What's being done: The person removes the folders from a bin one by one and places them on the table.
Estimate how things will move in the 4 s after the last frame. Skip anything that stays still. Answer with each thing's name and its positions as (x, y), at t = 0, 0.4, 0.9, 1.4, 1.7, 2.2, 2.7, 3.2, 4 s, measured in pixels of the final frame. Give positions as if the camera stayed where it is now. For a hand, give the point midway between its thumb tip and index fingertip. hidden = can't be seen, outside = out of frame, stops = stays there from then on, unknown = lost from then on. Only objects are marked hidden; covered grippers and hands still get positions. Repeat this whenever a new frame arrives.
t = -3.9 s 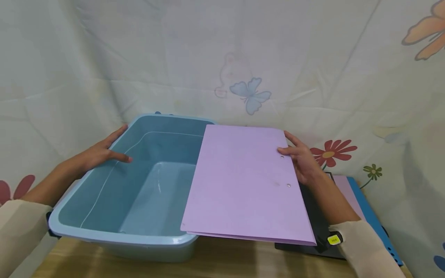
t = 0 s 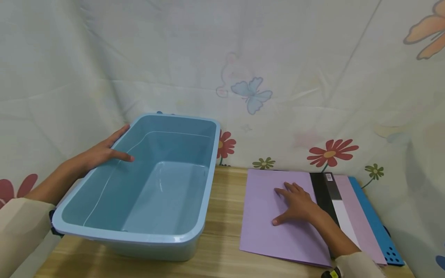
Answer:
lilac purple folder: (284, 215) (292, 215) stops
right hand: (268, 204) (276, 205) (279, 205) stops

